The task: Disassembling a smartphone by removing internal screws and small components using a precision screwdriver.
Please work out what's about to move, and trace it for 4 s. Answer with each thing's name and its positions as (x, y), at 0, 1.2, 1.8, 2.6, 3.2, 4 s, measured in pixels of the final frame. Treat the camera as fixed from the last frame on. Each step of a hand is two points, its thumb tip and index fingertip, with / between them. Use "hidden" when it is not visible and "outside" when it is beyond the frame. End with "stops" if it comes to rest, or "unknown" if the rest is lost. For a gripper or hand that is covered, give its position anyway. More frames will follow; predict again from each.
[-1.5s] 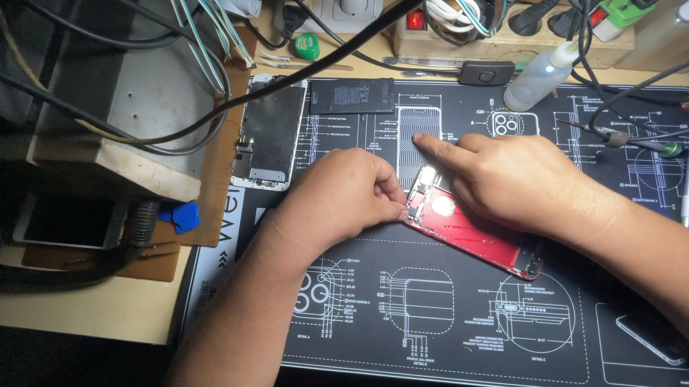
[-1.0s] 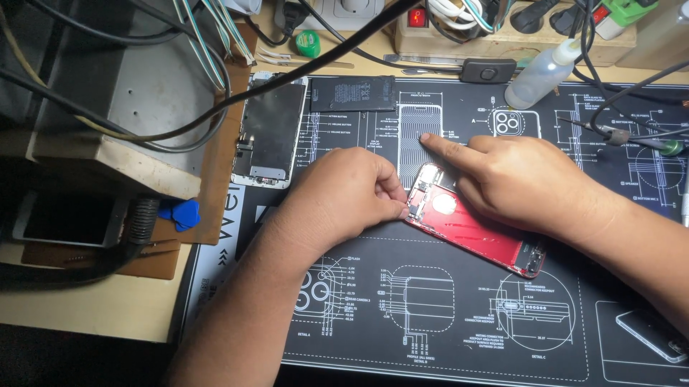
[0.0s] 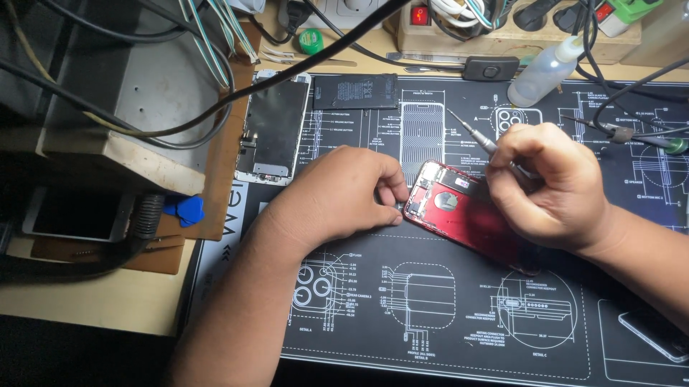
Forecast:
red opened smartphone chassis: (474, 219) (488, 205) (488, 208) (490, 206) stops
silver precision screwdriver with red cap: (495, 151) (554, 164) (503, 212) (484, 220) (475, 226) (476, 213)
left hand: (394, 219)/(400, 206) (447, 247)/(430, 168) (427, 234)/(436, 186) (428, 252)/(439, 181) (429, 242)/(440, 178) (432, 240)/(440, 173)
right hand: (499, 168)/(501, 165) (531, 176)/(526, 138) (486, 226)/(554, 188) (462, 237)/(505, 202) (458, 245)/(493, 219) (461, 229)/(503, 191)

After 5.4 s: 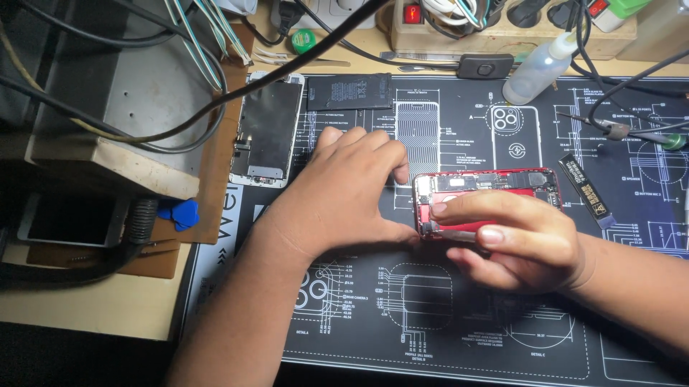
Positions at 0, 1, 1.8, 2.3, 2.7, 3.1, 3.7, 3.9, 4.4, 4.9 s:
silver precision screwdriver with red cap: (465, 235) (474, 209) (471, 146) (473, 146) (513, 135) (491, 189) (459, 215) (457, 219) (452, 226) (456, 226)
left hand: (415, 243)/(395, 187) (383, 179)/(388, 185) (390, 153)/(404, 148) (393, 165)/(412, 152) (388, 152)/(406, 146) (411, 191)/(407, 193) (417, 203)/(409, 188) stops
right hand: (460, 256)/(486, 234) (475, 225)/(514, 183) (453, 149)/(468, 146) (455, 149)/(467, 146) (486, 147)/(533, 78) (465, 208)/(534, 155) (446, 231)/(477, 193) (441, 234)/(473, 198) (441, 250)/(470, 215) (442, 252)/(473, 214)

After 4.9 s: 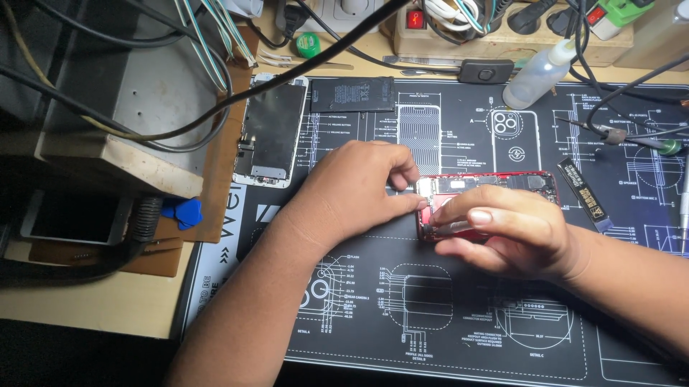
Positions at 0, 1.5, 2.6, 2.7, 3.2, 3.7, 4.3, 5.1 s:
silver precision screwdriver with red cap: (459, 226) (461, 152) (534, 151) (526, 182) (465, 229) (456, 236) (452, 239) (458, 223)
left hand: (418, 203)/(410, 189) (383, 153)/(405, 150) (416, 202)/(422, 203) (427, 216)/(432, 216) (420, 219)/(422, 222) (420, 221)/(422, 221) (421, 222)/(424, 220) (413, 227)/(422, 226)
right hand: (444, 252)/(475, 213) (445, 162)/(453, 151) (509, 161)/(612, 103) (511, 194)/(605, 140) (458, 241)/(488, 212) (443, 253)/(471, 228) (449, 249)/(456, 230) (452, 235)/(476, 199)

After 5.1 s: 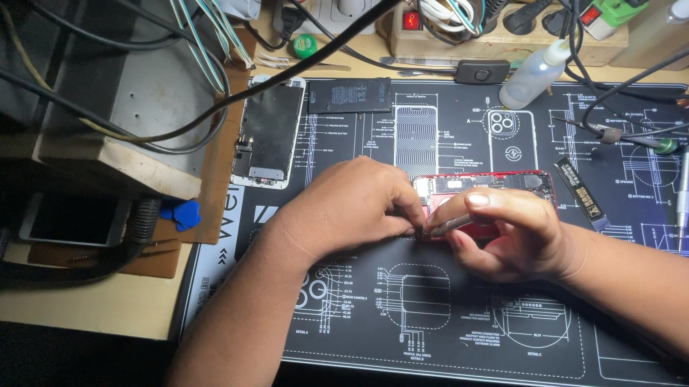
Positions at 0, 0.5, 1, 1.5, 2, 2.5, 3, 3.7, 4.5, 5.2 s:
silver precision screwdriver with red cap: (454, 223) (458, 217) (456, 219) (456, 217) (452, 223) (459, 213) (473, 194) (514, 179) (499, 181) (499, 170)
left hand: (410, 227)/(419, 227) (410, 227)/(423, 226) (410, 226)/(422, 226) (408, 226)/(423, 227) (405, 225)/(422, 224) (409, 226)/(425, 225) (423, 233)/(415, 234) (324, 137)/(322, 140) (306, 132)/(314, 131) (307, 133)/(315, 127)
right hand: (448, 235)/(471, 199) (457, 234)/(481, 190) (457, 234)/(483, 193) (456, 235)/(478, 192) (464, 236)/(472, 203) (459, 229)/(482, 181) (459, 216)/(501, 158) (493, 191)/(581, 160) (483, 193)/(556, 151) (474, 186)/(505, 147)

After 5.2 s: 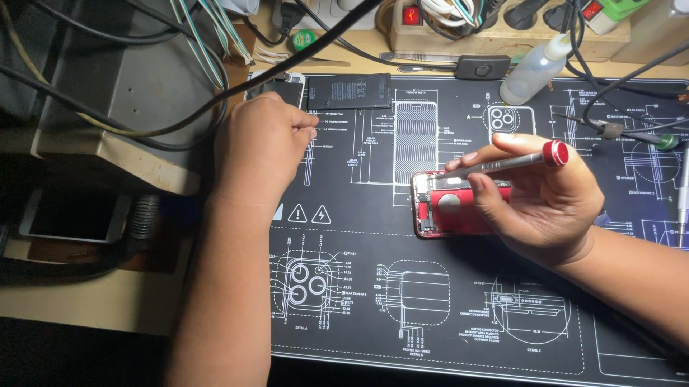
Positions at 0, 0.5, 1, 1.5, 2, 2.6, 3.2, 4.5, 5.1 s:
silver precision screwdriver with red cap: (498, 166) (504, 167) (505, 166) (499, 162) (486, 142) (480, 142) (480, 144) (471, 142) (460, 145)
left hand: (307, 129)/(315, 124) (308, 130)/(314, 128) (306, 109)/(311, 112) (360, 136)/(366, 132) (391, 146)/(387, 146) (391, 139)/(382, 143) (305, 100)/(305, 107) (325, 132)/(326, 132) (316, 131)/(323, 135)
right hand: (474, 181)/(505, 142) (484, 179)/(538, 145) (487, 176)/(535, 146) (487, 167)/(498, 151) (476, 146)/(478, 137) (468, 146)/(473, 135) (468, 147)/(475, 137) (461, 147)/(469, 135) (454, 149)/(459, 141)

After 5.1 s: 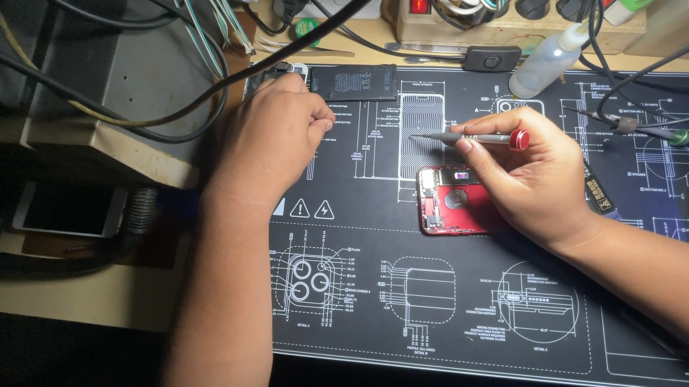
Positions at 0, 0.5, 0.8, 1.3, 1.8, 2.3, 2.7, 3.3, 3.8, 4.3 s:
silver precision screwdriver with red cap: (469, 138) (457, 145) (453, 150) (477, 132) (478, 129) (470, 130) stops
left hand: (320, 122)/(326, 127) (385, 145)/(390, 134) (393, 140)/(384, 139) (358, 126)/(350, 129) (344, 125)/(348, 130) (339, 109)/(343, 109) (360, 128)/(358, 131) (347, 118)/(341, 123) (340, 119)/(339, 121) (338, 112)/(334, 117)
right hand: (463, 142)/(469, 133) (450, 154)/(458, 147) (445, 159)/(452, 151) (471, 135)/(479, 133) (473, 135)/(482, 131) (465, 135)/(473, 127) stops

